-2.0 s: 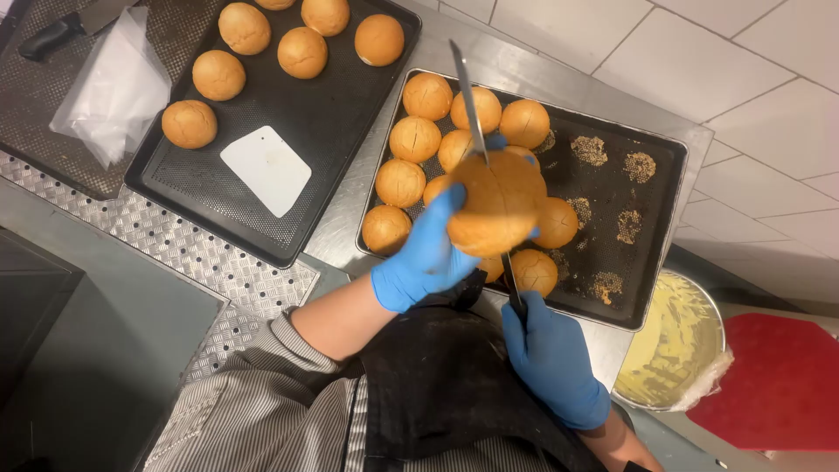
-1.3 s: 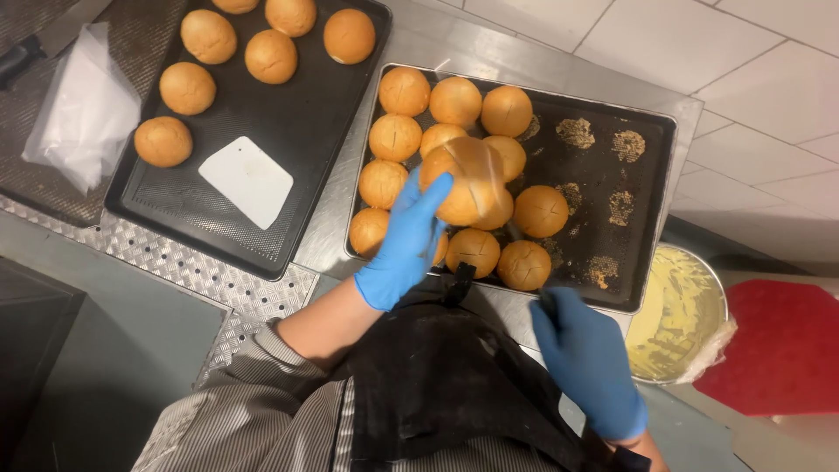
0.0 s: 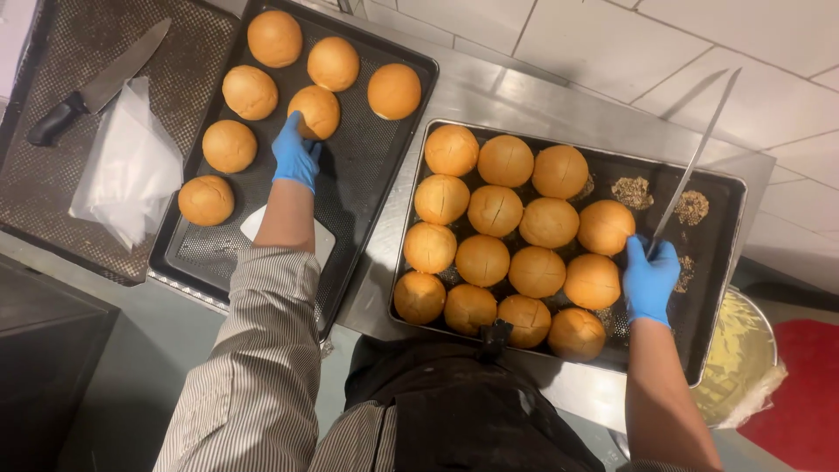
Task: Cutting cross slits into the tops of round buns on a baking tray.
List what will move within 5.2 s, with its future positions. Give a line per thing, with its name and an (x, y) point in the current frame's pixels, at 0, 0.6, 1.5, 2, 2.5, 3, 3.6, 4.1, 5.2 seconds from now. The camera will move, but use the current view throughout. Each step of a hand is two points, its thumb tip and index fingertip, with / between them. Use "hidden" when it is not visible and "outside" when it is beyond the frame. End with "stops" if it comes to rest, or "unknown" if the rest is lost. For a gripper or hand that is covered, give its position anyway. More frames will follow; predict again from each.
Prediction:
long serrated bread knife: (686, 177) (724, 221) (628, 266) hidden hidden hidden hidden hidden (660, 258)
white plastic dough scraper: (288, 236) (288, 236) (314, 230) (295, 204) (304, 151) (271, 134) (264, 181) (293, 248) (293, 248)
round golden bun: (206, 201) (206, 201) (206, 201) (206, 201) (206, 201) (206, 201) (206, 201) (228, 202) (488, 323)
round golden bun: (313, 113) (321, 109) (332, 105) (332, 105) (326, 97) (344, 124) stops
round golden bun: (229, 146) (229, 146) (229, 146) (229, 146) (229, 146) (237, 142) (256, 163) stops
left hand: (294, 110)/(295, 113) (342, 118)/(295, 86) (348, 267)/(320, 235) (333, 269)/(312, 227) (318, 254)/(307, 215) (313, 247)/(306, 211) (317, 252)/(322, 230) (238, 219)/(223, 174) (454, 322)/(512, 278)
right hand: (634, 237)/(638, 240) (646, 282)/(646, 287) (402, 260)/(406, 239) (331, 224)/(358, 213) (323, 146)/(328, 152) (278, 129)/(285, 128) (257, 175)/(271, 194) (310, 249)/(332, 261) (647, 318)/(674, 303)

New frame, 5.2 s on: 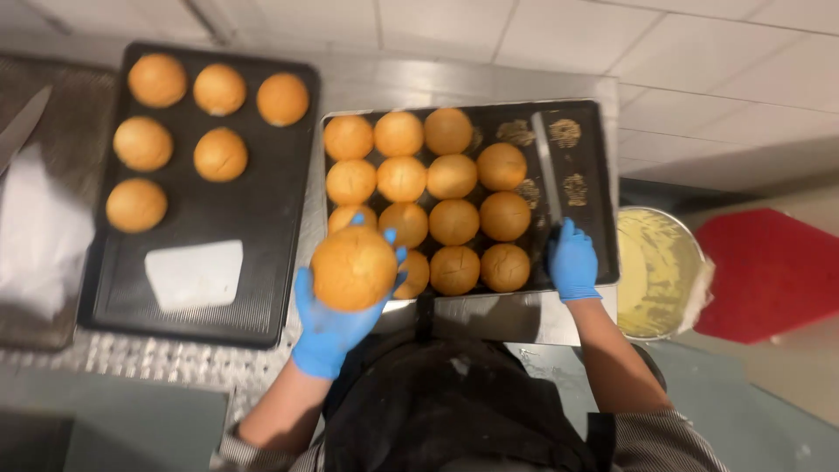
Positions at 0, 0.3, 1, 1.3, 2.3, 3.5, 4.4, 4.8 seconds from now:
long serrated bread knife: (548, 184) (560, 161) (377, 209) (379, 226) (397, 232) (392, 239) (393, 197) (392, 193)
round golden bun: (353, 269) (366, 252) (381, 257) (365, 247) (377, 251) (382, 259) (383, 239) (397, 238)
left hand: (298, 269)/(364, 219) (321, 268)/(377, 208) (339, 278)/(382, 200) (312, 269)/(354, 182) (320, 250)/(380, 214) (332, 261)/(385, 212) (323, 241)/(373, 186) (352, 242)/(386, 193)
right hand: (551, 241)/(568, 220) (551, 246)/(546, 236) (447, 333)/(458, 326) (457, 340)/(466, 325) (466, 343)/(475, 330) (460, 339)/(469, 327) (460, 333)/(466, 323) (454, 321)/(465, 310)

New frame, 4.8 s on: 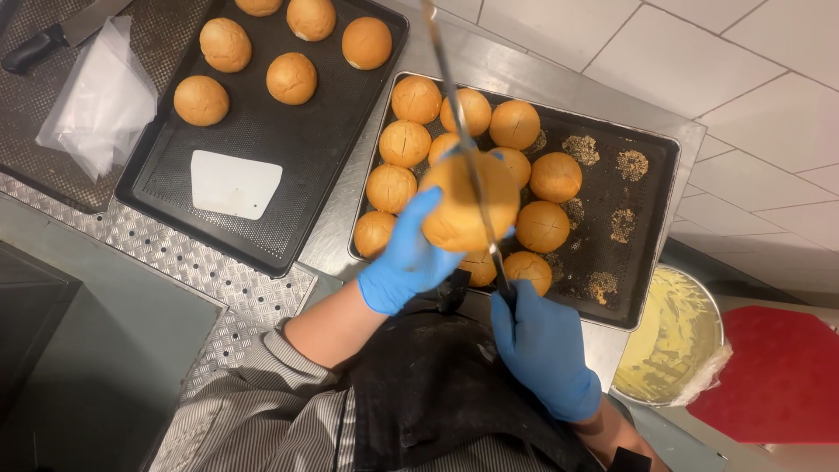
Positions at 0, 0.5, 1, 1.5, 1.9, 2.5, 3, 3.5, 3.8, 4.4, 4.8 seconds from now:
long serrated bread knife: (469, 160) (471, 182) (492, 178) (628, 131) (677, 108) (610, 60) (660, 108) (589, 206) (615, 196) (482, 182) (484, 187)
round golden bun: (469, 201) (475, 201) (490, 215) (546, 211) (594, 143) (582, 133) (566, 136) stops
round golden bun: (291, 79) (291, 79) (291, 79) (291, 79) (291, 79) (291, 79) (303, 84) (341, 74) (350, 68) (471, 209) (482, 242)
left hand: (433, 188)/(472, 155) (436, 180)/(481, 153) (447, 194)/(473, 170) (539, 211)/(546, 174) (504, 213)/(506, 179) (397, 203)/(405, 186) (280, 88)/(283, 96) (340, 60)/(336, 70) (330, 55)/(347, 59) (437, 190)/(501, 183) (444, 241)/(507, 212)
right hand: (494, 300)/(507, 293) (494, 305)/(508, 306) (508, 309)/(517, 306) (584, 205)/(584, 209) (617, 148)/(629, 152) (603, 129)/(611, 131) (596, 167)/(599, 171) (521, 267)/(526, 267) (513, 282)/(517, 272) (476, 328)/(482, 316) (490, 341)/(501, 334)

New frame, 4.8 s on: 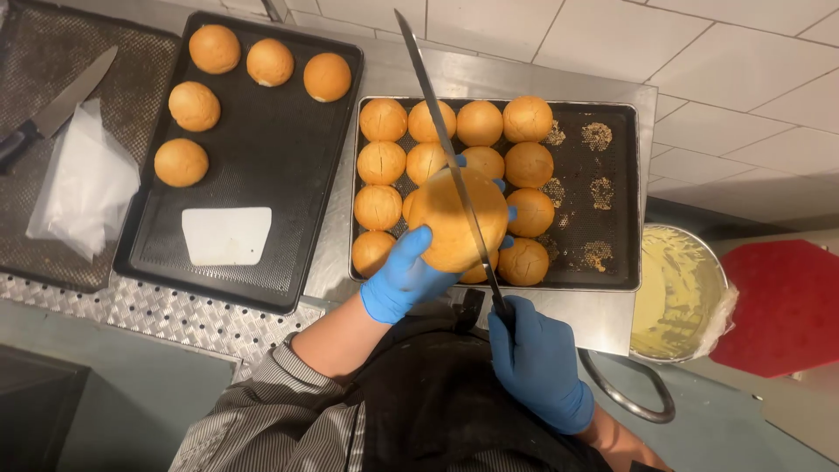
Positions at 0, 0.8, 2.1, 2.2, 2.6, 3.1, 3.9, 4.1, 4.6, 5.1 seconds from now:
long serrated bread knife: (456, 173) (447, 177) (463, 179) (460, 176) (448, 162) (448, 211) (482, 161) (485, 163) (468, 181) (486, 200)
round golden bun: (458, 219) (465, 232) (472, 232) (473, 231) (477, 233) (469, 232) (476, 213) (479, 216) (469, 210) (496, 222)
left hand: (424, 227)/(481, 191) (427, 242)/(471, 186) (430, 226)/(477, 178) (425, 219)/(475, 174) (416, 214)/(467, 169) (385, 197)/(478, 177) (436, 211)/(473, 157) (439, 209)/(476, 158) (432, 197)/(470, 166) (455, 211)/(500, 188)
right hand: (493, 319)/(501, 309) (484, 315)/(493, 307) (504, 323)/(514, 316) (502, 322)/(513, 316) (495, 316)/(505, 308) (506, 322)/(516, 313) (511, 321)/(516, 314) (515, 319)/(521, 312) (508, 320)/(518, 314) (512, 326)/(520, 318)

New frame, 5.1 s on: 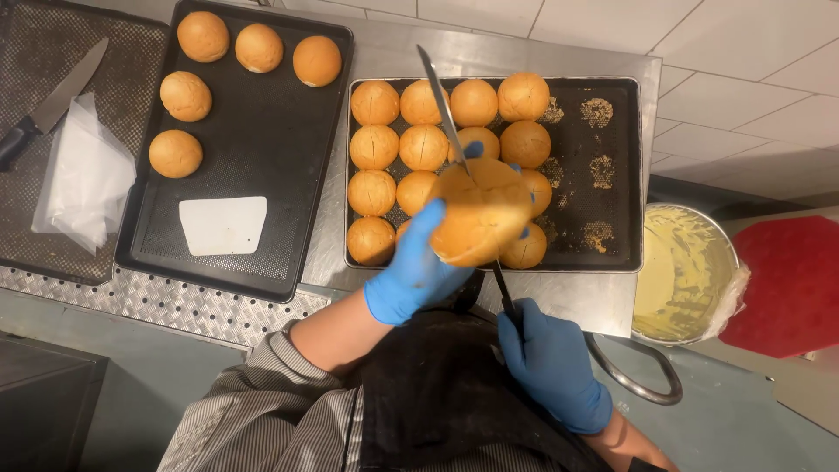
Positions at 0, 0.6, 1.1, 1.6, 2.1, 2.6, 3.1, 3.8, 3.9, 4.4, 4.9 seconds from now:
long serrated bread knife: (475, 190) (499, 191) (676, 178) (678, 182) (721, 215) (586, 142) (415, 137) (435, 147) (437, 147) (446, 155) (428, 185)
round golden bun: (478, 212) (500, 177) (588, 219) (586, 237) (569, 250) stops
round golden bun: (174, 153) (174, 153) (174, 153) (174, 153) (196, 140) (242, 130) (414, 200) (433, 203) (437, 202) (462, 223) (436, 205)
left hand: (439, 202)/(487, 178) (482, 181)/(489, 158) (544, 208)/(540, 187) (183, 149)/(180, 149) (189, 134)/(197, 141) (182, 141)/(226, 96) (359, 210)/(425, 152) (392, 218)/(452, 166) (400, 221)/(455, 167) (427, 232)/(475, 181) (363, 179)/(446, 158)
right hand: (502, 318)/(511, 310) (541, 289)/(548, 279) (605, 231)/(618, 234) (608, 252)/(616, 245) (644, 259)/(654, 253) (551, 267)/(548, 252) (484, 300)/(489, 276) (493, 310)/(500, 288) (493, 307)/(500, 286) (487, 299)/(495, 280) (495, 305)/(506, 293)

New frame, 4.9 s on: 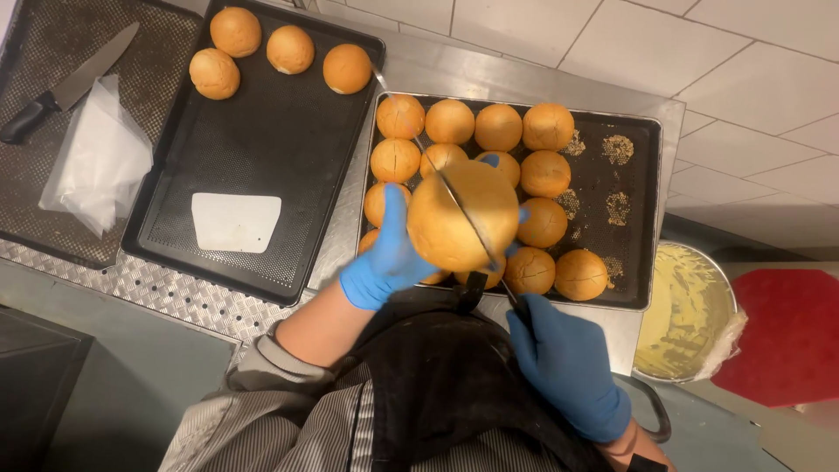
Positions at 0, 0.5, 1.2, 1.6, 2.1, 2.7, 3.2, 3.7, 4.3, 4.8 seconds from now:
long serrated bread knife: (452, 194) (464, 168) (458, 164) (453, 193) (484, 155) (463, 174) (470, 184) (474, 180) (690, 163) (704, 165)
round golden bun: (463, 216) (462, 204) (476, 221) (462, 218) (455, 195) (459, 185) (474, 200) (480, 194) (574, 240) (602, 227)
left hand: (396, 186)/(476, 171) (421, 187)/(475, 160) (434, 211)/(483, 183) (403, 204)/(473, 179) (410, 172)/(470, 155) (422, 171)/(469, 146) (430, 184)/(476, 145) (459, 201)/(469, 169) (556, 239)/(547, 214) (317, 143)/(327, 144)
right hand: (510, 320)/(522, 308) (509, 321)/(518, 308) (503, 314)/(511, 303) (505, 324)/(510, 309) (510, 314)/(519, 299) (503, 316)/(512, 299) (501, 315)/(508, 298) (510, 300)/(522, 308) (603, 239)/(608, 248) (628, 225)/(632, 224)

